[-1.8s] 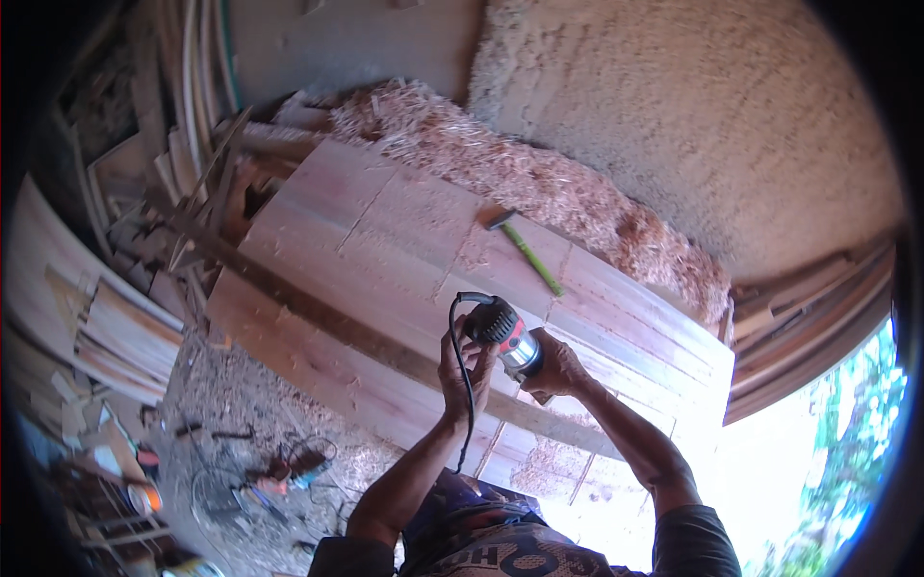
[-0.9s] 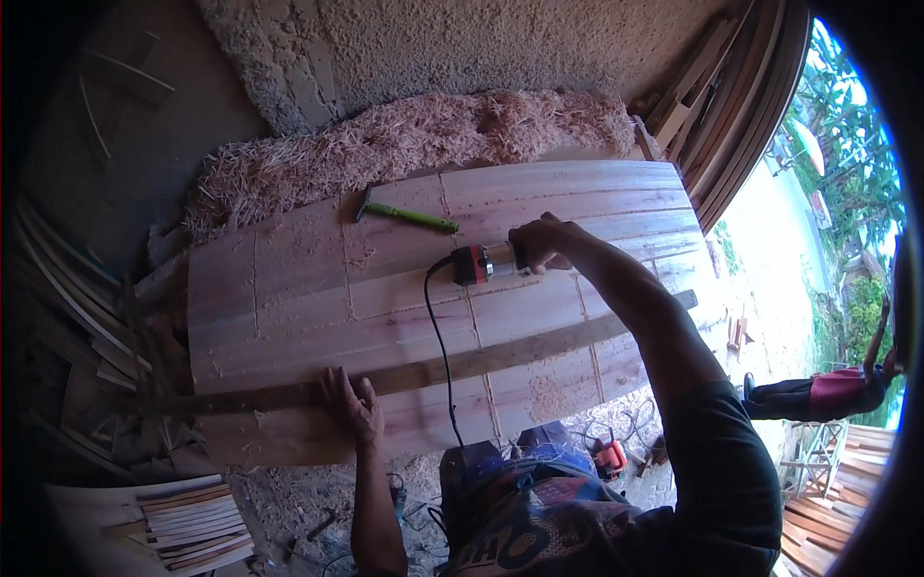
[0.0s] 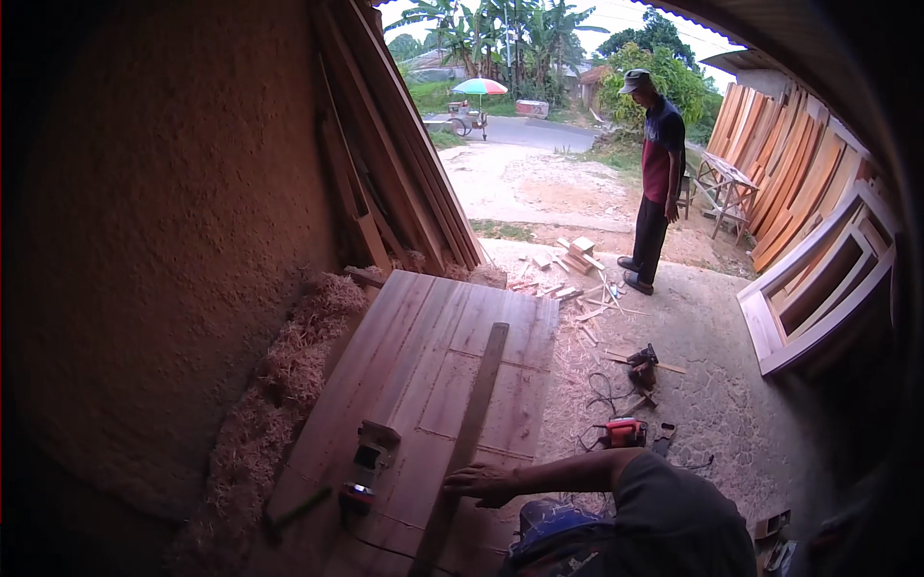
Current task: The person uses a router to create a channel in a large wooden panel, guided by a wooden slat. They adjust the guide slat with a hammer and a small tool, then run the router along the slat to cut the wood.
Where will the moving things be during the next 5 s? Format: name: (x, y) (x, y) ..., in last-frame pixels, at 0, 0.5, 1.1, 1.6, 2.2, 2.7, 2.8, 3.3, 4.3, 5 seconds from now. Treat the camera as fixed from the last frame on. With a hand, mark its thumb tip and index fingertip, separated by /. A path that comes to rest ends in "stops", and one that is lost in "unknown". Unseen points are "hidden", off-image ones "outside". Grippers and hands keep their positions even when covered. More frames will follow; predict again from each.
long wooden guide slat: (436, 537) (434, 533) (425, 558) (425, 569) (427, 568) outside outside (434, 561) (427, 574) outside
right hand: (479, 508)/(444, 493) (476, 506)/(439, 478) (483, 496)/(442, 473) (471, 484)/(451, 467) (472, 482)/(451, 465) (473, 484)/(451, 467) (482, 476)/(454, 462) (496, 418)/(474, 407) (489, 428)/(463, 416) (474, 500)/(441, 488)

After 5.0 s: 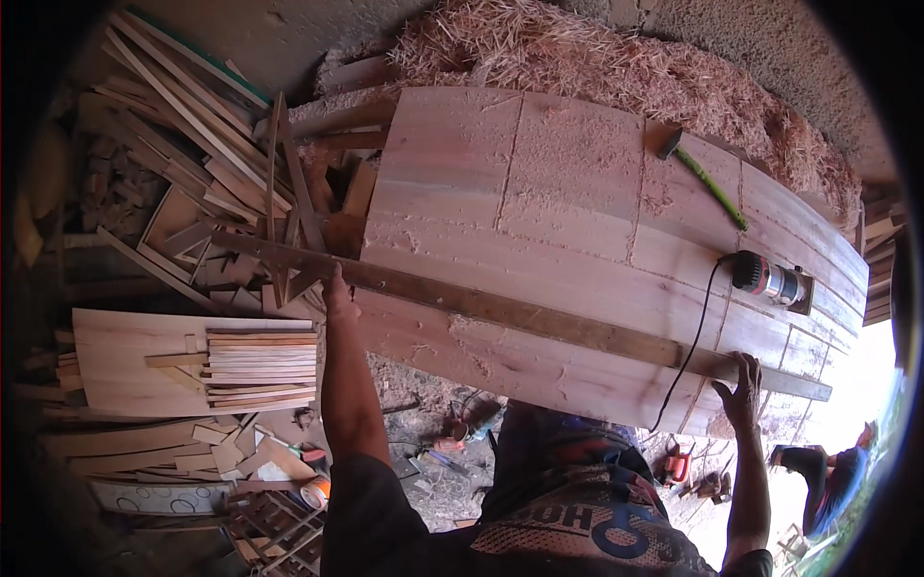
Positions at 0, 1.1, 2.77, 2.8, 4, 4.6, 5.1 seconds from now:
long wooden guide slat: (577, 330) (612, 375) (561, 370) (555, 370) (545, 356) (554, 360) (589, 368)
left hand: (332, 263)/(339, 272) (314, 273)/(321, 272) (320, 300)/(329, 301) (319, 304)/(328, 303) (339, 296)/(344, 297) (338, 297)/(342, 300) (327, 295)/(335, 294)
right hand: (718, 385)/(737, 354) (699, 408)/(720, 383) (706, 416)/(719, 388) (707, 416)/(720, 387) (714, 410)/(728, 380) (711, 409)/(725, 379) (701, 405)/(719, 379)

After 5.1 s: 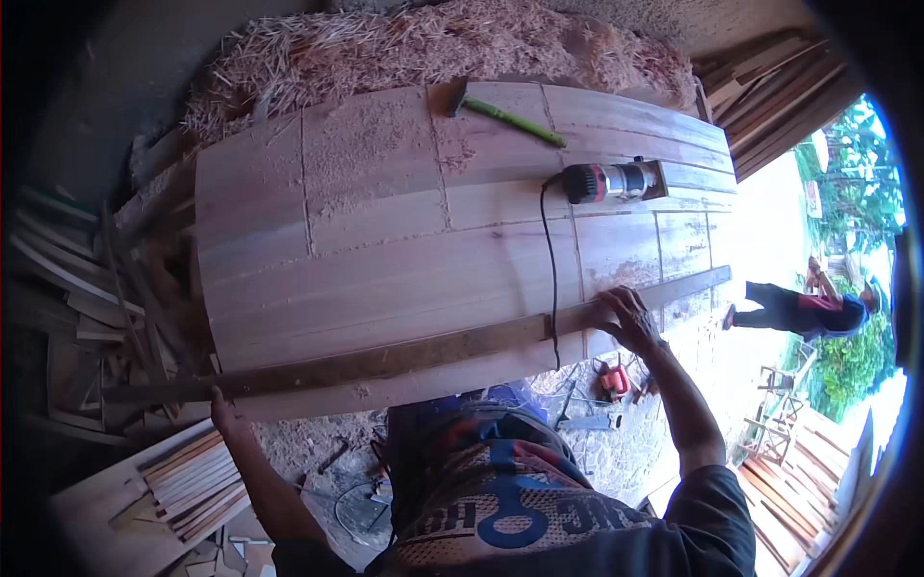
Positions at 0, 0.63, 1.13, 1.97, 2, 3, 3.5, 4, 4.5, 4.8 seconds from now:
long wooden guide slat: (469, 343) (472, 345) (472, 341) (472, 346) (472, 346) (472, 343) (449, 344) stops
left hand: (214, 383)/(222, 379) (208, 385)/(220, 379) (205, 383)/(217, 375) (210, 385)/(220, 381) (211, 385)/(220, 381) (211, 383)/(219, 381) (211, 385)/(217, 382) (226, 374)/(227, 374) stops

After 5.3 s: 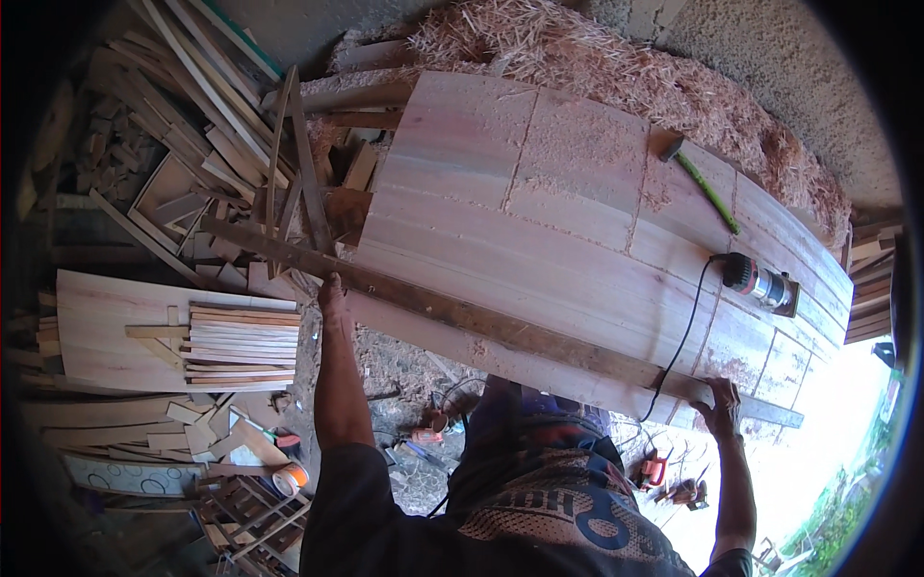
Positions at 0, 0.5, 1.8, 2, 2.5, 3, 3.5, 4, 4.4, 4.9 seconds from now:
long wooden guide slat: (563, 349) (593, 359) (617, 366) stops
green-handled hammer: (703, 186) (703, 186) (703, 186) (703, 186) (703, 186) (706, 173) (688, 433) (680, 422) (678, 419) (674, 417)
left hand: (333, 269)/(334, 270) (500, 293)/(496, 267) (619, 336)/(623, 302) (618, 338)/(624, 303) (614, 337)/(619, 302) (616, 342)/(624, 306) (613, 336)/(622, 301) stops
right hand: (694, 406)/(709, 381) (684, 403)/(699, 380) (680, 400)/(696, 381) (680, 402)/(696, 383) (721, 244)/(724, 237) (710, 214)/(712, 204) (675, 446)/(694, 424) (666, 435)/(681, 410) (666, 431)/(680, 407) (663, 428)/(678, 402)

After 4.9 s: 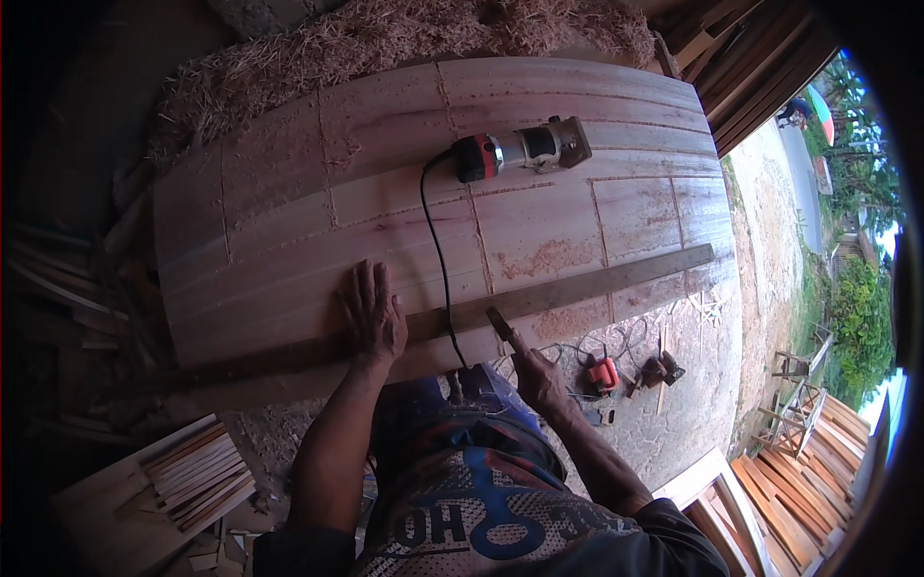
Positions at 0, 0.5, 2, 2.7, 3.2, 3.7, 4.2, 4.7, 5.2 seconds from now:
long wooden guide slat: (417, 327) (421, 325) (326, 351) (300, 356) (294, 365) (292, 362) (295, 361) (362, 352) (414, 338)
green-handled hammer: (515, 343) (534, 327) (381, 335) (319, 343) (215, 377) (219, 379) (220, 375) (426, 258) (548, 293)
left hand: (393, 298)/(381, 264) (398, 297)/(383, 262) (200, 361)/(204, 383) (188, 364)/(197, 391) (190, 364)/(199, 388) (189, 364)/(200, 388) (185, 369)/(199, 386) (308, 363)/(272, 338) (378, 366)/(364, 327)
right hand: (516, 358)/(513, 325) (535, 351)/(533, 317) (383, 342)/(376, 320) (334, 352)/(316, 332) (243, 379)/(207, 371) (246, 380)/(207, 374) (243, 377)/(212, 361) (427, 290)/(443, 281) (543, 326)/(545, 285)

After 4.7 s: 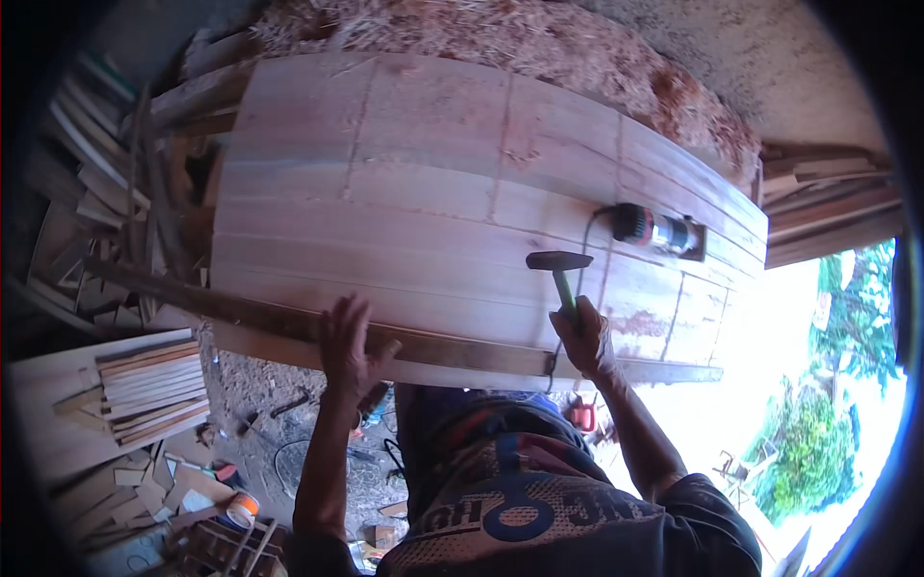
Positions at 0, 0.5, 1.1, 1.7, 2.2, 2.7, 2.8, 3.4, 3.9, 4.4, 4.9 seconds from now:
long wooden guide slat: (462, 352) (500, 351) (503, 346) (508, 346) (516, 346) (518, 345) (516, 346) (514, 345) (514, 346) (516, 344) (522, 343)
green-handled hammer: (564, 293) (619, 352) (616, 345) (615, 345) (639, 354) (597, 382) (621, 363) (631, 348) (630, 351) (629, 348) (624, 361)
left hand: (390, 340)/(361, 300) (457, 365)/(466, 326) (456, 358)/(465, 321) (498, 311)/(496, 288) (518, 334)/(518, 308) (518, 363)/(533, 330) (515, 363)/(533, 330) (516, 363)/(536, 330) (518, 363)/(533, 330) (529, 327)/(524, 291) (518, 310)/(515, 275)
right hand: (552, 320)/(568, 318) (603, 377)/(620, 346) (604, 365)/(617, 338) (602, 362)/(613, 334) (620, 367)/(630, 363) (587, 390)/(598, 375) (601, 376)/(619, 354) (615, 364)/(631, 339) (617, 364)/(631, 341) (617, 363)/(630, 339) (614, 377)/(626, 359)

